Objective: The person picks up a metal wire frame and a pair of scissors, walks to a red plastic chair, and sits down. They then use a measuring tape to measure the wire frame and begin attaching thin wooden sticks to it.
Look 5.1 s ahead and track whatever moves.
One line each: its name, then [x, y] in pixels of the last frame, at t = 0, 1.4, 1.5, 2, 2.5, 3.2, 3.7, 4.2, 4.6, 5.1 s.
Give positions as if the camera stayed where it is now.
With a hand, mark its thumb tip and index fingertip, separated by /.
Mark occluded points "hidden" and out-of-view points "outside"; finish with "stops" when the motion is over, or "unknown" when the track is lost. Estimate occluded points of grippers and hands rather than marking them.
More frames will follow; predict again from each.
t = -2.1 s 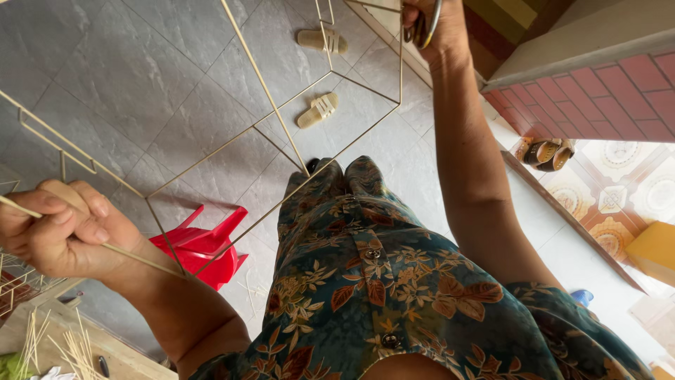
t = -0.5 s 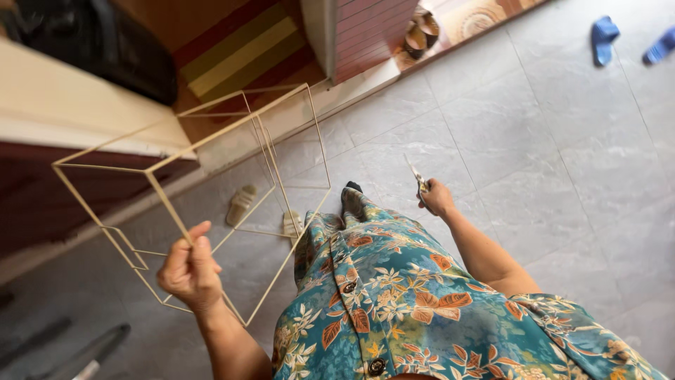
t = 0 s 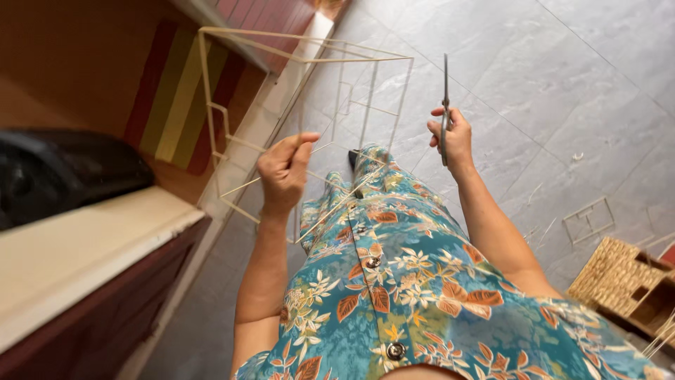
box-shaped metal wire frame: [306, 121] outside outside outside outside outside outside outside outside outside
metal scissors with brass handles: [445, 114] outside outside outside outside outside outside outside outside outside
left hand: [305, 143]/[312, 136] outside outside outside outside outside outside outside outside outside
right hand: [429, 121]/[434, 113] outside outside outside outside outside outside outside outside outside

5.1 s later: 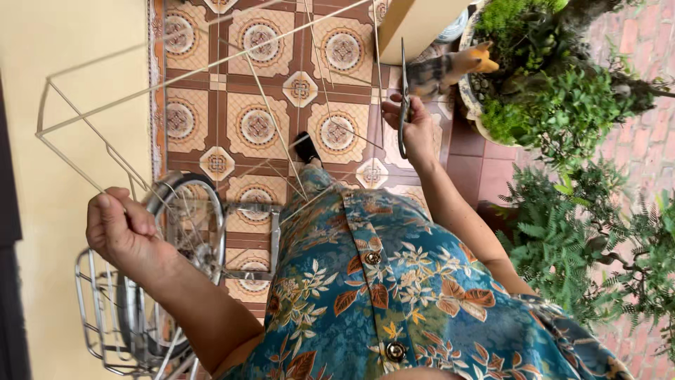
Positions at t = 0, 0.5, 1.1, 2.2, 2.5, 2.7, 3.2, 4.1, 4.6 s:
box-shaped metal wire frame: [227, 95] outside outside outside outside outside outside outside outside
metal scissors with brass handles: [404, 103] [414, 97] outside outside outside outside outside outside outside
left hand: [100, 195]/[124, 197] [173, 16]/[193, 24] outside outside outside outside outside outside outside
right hand: [389, 113]/[394, 96] [399, 102]/[409, 83] [416, 6]/outside outside outside outside outside outside outside

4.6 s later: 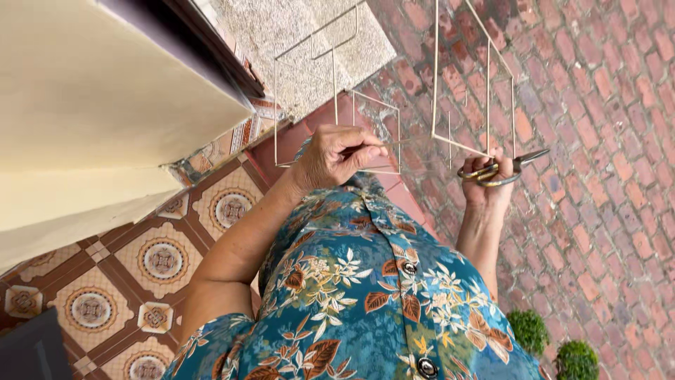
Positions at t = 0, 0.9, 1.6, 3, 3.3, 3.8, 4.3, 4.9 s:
box-shaped metal wire frame: [395, 90] outside outside outside outside outside outside outside
metal scissors with brass handles: [503, 169] outside outside outside outside outside outside outside
left hand: [380, 149]/[383, 148] outside outside unknown
right hand: [501, 151]/[500, 153] outside outside outside outside outside outside outside

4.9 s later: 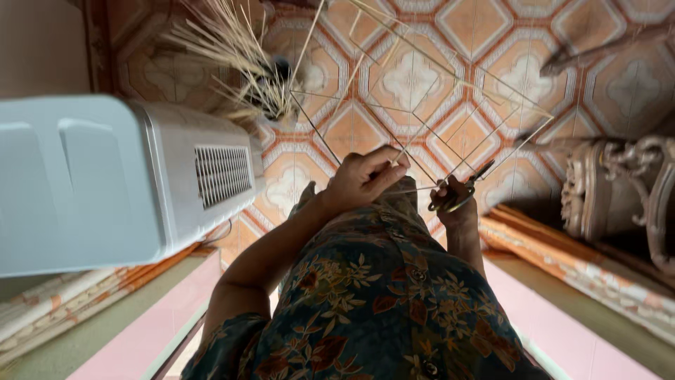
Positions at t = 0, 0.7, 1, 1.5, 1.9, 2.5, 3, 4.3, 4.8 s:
box-shaped metal wire frame: [406, 95] [362, 20] outside outside outside outside outside [196, 43] [194, 37]
metal scissors with brass handles: [461, 189] [441, 91] [444, 66] [423, 26] outside outside [296, 57] [147, 195] [131, 168]
left hand: [401, 170]/[402, 165] [371, 94]/[368, 93] [372, 46]/[371, 40] outside outside outside outside outside outside
right hand: [452, 175]/[450, 180] [422, 85]/[421, 88] [423, 66]/[427, 68] [404, 32]/[409, 38] outside/[361, 2] outside [282, 37]/[278, 40] [162, 176]/[167, 182] [143, 148]/[149, 154]

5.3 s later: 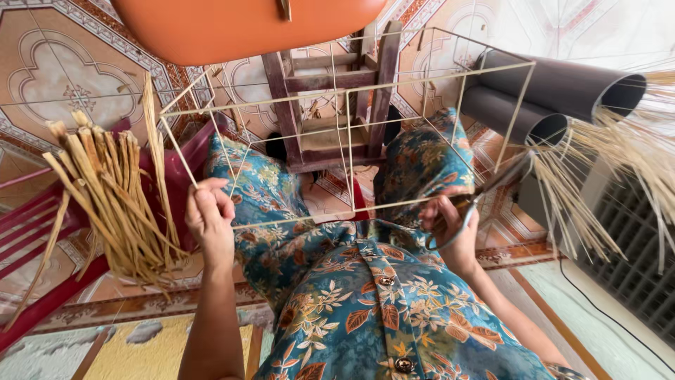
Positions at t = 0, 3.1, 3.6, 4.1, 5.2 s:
box-shaped metal wire frame: [343, 127] [185, 40] [176, 28] [180, 12] [177, 1]
metal scissors with brass handles: [472, 203] hidden [437, 89] hidden hidden
left hand: [201, 189]/[222, 185] outside outside outside outside

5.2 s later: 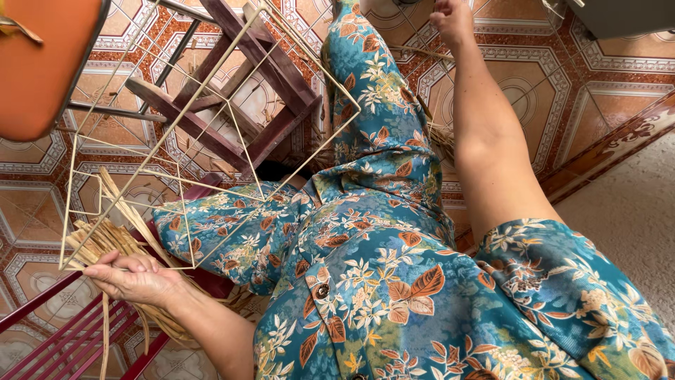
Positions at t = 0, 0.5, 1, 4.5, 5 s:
box-shaped metal wire frame: [204, 125] [208, 117] [205, 111] [204, 104] [201, 104]
thin wooden stick: hidden hidden [618, 172] hidden [403, 10]
left hand: [84, 276]/[115, 261] [84, 271]/[115, 256] [94, 257]/[120, 242] [245, 171]/[238, 154] [246, 174]/[241, 158]

